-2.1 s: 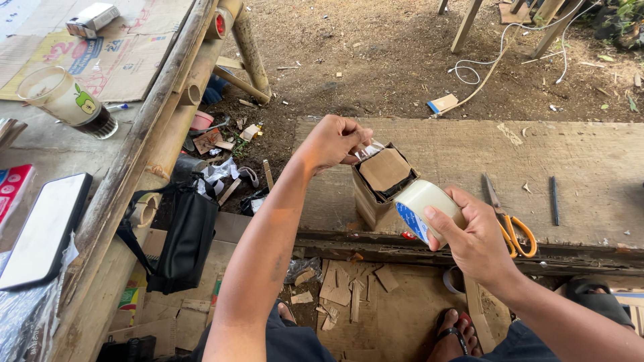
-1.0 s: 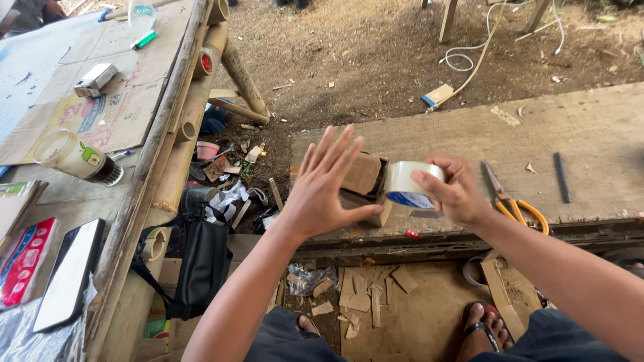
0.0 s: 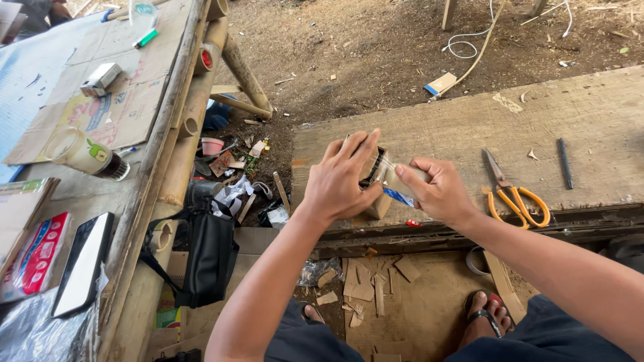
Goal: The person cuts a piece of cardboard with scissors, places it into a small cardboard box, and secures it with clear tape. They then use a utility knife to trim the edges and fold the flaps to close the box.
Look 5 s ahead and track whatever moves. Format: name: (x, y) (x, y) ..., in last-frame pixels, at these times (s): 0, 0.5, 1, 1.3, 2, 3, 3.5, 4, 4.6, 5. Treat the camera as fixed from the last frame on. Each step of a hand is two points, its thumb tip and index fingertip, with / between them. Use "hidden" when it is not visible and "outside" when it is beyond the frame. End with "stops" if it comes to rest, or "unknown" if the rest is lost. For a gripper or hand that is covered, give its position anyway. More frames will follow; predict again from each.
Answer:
tall cardboard box: (370, 179) (372, 178) (373, 178) (366, 168) (368, 161) (374, 157) (373, 151) (380, 150) stops
roll of clear tape: (404, 185) (408, 184) (406, 186) (403, 186) (402, 194) (384, 211) (383, 208) (387, 206) (393, 208) (392, 207)
dark utility knife blade: hidden hidden hidden hidden hidden (424, 201) (424, 201) (440, 198) (425, 180) (410, 164)
left hand: (378, 186)/(373, 132) (386, 168)/(378, 127) (383, 176)/(375, 132) (379, 174)/(391, 145) (390, 161)/(361, 126) (380, 195)/(346, 152) (391, 215)/(374, 187) (394, 211)/(383, 172) (399, 215)/(388, 171) (397, 213)/(394, 181)
right hand: (398, 171)/(405, 190) (405, 166)/(405, 182) (401, 168)/(406, 186) (401, 166)/(402, 183) (403, 184)/(397, 196) (377, 183)/(374, 134) (369, 180)/(373, 130) (437, 203)/(437, 188) (438, 181)/(412, 168) (421, 168)/(424, 160)

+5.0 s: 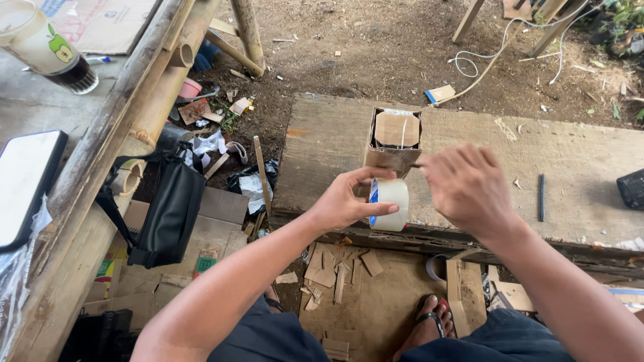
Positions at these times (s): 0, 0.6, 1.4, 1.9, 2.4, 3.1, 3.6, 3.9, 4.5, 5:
tall cardboard box: (393, 144) (388, 157) (396, 168) (396, 168) (386, 157) (391, 155) (391, 170) (398, 172) (400, 159) (395, 164)
roll of clear tape: (388, 204) (366, 197) (338, 189) (402, 140) (436, 111) (439, 118) (434, 149) (443, 178) (412, 173) (403, 191)
dark utility knife blade: (415, 165) (415, 150) (434, 195) (434, 195) (434, 195) (434, 195) (434, 195) hidden hidden hidden
left hand: (394, 211)/(394, 178) (332, 226)/(344, 194) (348, 196)/(336, 116) (371, 98)/(363, 76) (348, 113)/(363, 107) (371, 120)/(380, 118) (404, 186)/(404, 126) (398, 205)/(398, 146) (394, 170)/(391, 112) (392, 165)/(411, 126)
right hand: (425, 172)/(429, 165) (386, 175)/(404, 127) (415, 194)/(428, 169) (412, 184)/(418, 152) (428, 87)/(439, 109) (443, 99)/(447, 118) (438, 137)/(441, 154) (448, 174)/(455, 190) (420, 162)/(419, 176) (411, 172)/(406, 187)

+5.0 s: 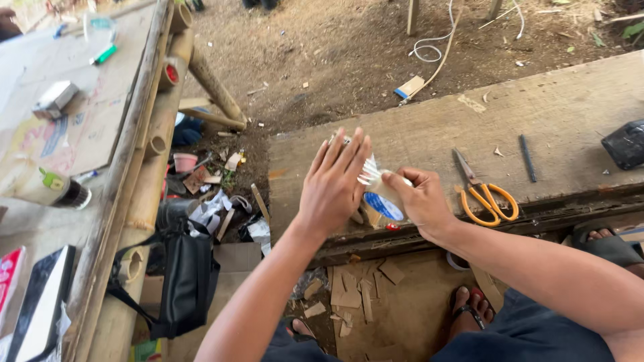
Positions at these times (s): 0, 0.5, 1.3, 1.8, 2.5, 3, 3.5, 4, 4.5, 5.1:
tall cardboard box: (354, 179) (351, 175) (349, 159) (349, 154) (349, 154) (349, 154) (355, 168) (404, 184) (393, 194) (359, 174)
roll of clear tape: (386, 196) (383, 198) (376, 199) (388, 190) (393, 194) (395, 194) (353, 262) (329, 241) (299, 213) (299, 213)
dark utility knife blade: hidden hidden (412, 193) (381, 153) (394, 153) hidden hidden hidden hidden (422, 179)
left hand: (363, 177)/(365, 138) (357, 186)/(368, 152) (365, 162)/(340, 117) (392, 214)/(366, 179) (401, 205)/(379, 171) (400, 198)/(384, 167) (364, 271)/(363, 247) (344, 212)/(316, 157) (398, 257)/(379, 207) (371, 231)/(346, 196)
right hand: (387, 176)/(387, 192) (382, 175)/(376, 189) (414, 191)/(414, 178) (398, 156)/(382, 150) (398, 168)/(380, 159) (408, 169)/(408, 148) (360, 176)/(348, 127) (449, 100)/(429, 111) (390, 213)/(374, 231) (393, 184)/(360, 193)

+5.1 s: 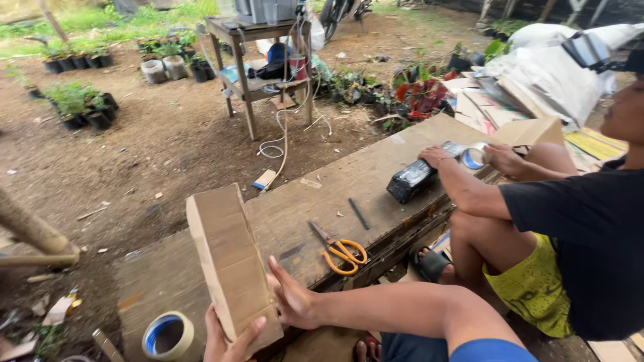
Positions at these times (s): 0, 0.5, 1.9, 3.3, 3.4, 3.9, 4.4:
tall cardboard box: (233, 266) (258, 251) (238, 311) (257, 259) stops
left hand: (263, 322)/(228, 295) (295, 341)/(231, 290) (200, 304)/(204, 301) (246, 296)/(249, 299) (244, 305)/(245, 310) (210, 337)/(193, 332) (245, 294)/(247, 274)
right hand: (269, 264)/(242, 285) (266, 320)/(266, 263) (285, 360)/(276, 288) (321, 238)/(317, 243) (320, 244)/(317, 248) (319, 267)/(318, 268) (314, 261)/(304, 248)

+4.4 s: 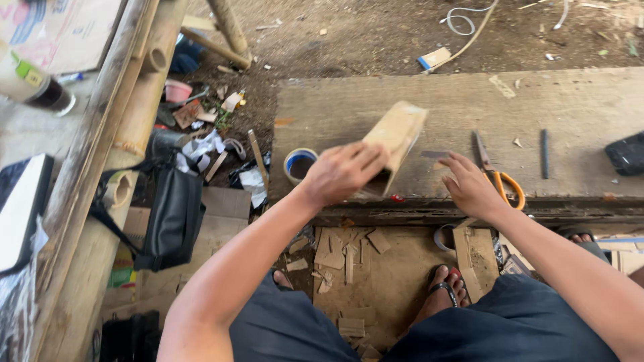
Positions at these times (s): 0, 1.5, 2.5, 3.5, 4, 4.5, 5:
tall cardboard box: (390, 148) (382, 177) (380, 185) (348, 142) (362, 145) (368, 144) (379, 139)
dark utility knife blade: (435, 155) (439, 132) (413, 161) (395, 104) (390, 120) (397, 121) (402, 124)
left hand: (371, 169)/(382, 152) (388, 206)/(374, 194) (380, 216)/(377, 152) (351, 136)/(368, 107) (374, 133)/(372, 128) (382, 135)/(382, 130) (390, 136)/(381, 140)
right hand: (443, 176)/(439, 158) (421, 147)/(431, 148) (405, 197)/(387, 162) (409, 112)/(420, 117) (400, 126)/(412, 120) (405, 128)/(424, 133) (411, 129)/(419, 134)

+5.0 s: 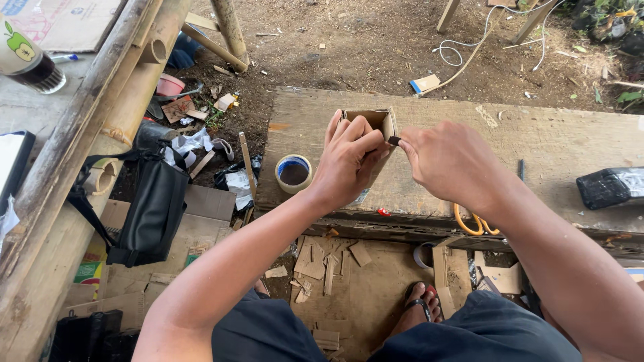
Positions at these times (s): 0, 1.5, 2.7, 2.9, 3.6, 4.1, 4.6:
dark utility knife blade: (394, 141) (395, 146) hidden hidden hidden (409, 132) (397, 138)
left hand: (383, 150)/(374, 154) (375, 160)/(370, 146) (374, 157)/(366, 146) (375, 155)/(369, 144) (340, 155)/(351, 139) (380, 148)/(381, 139) (384, 145)/(378, 141)
right hand: (403, 145)/(410, 151) (398, 154)/(406, 163) (402, 156)/(407, 160) (394, 154)/(400, 156) (404, 152)/(411, 153) (421, 147)/(426, 162) (405, 151)/(414, 150)

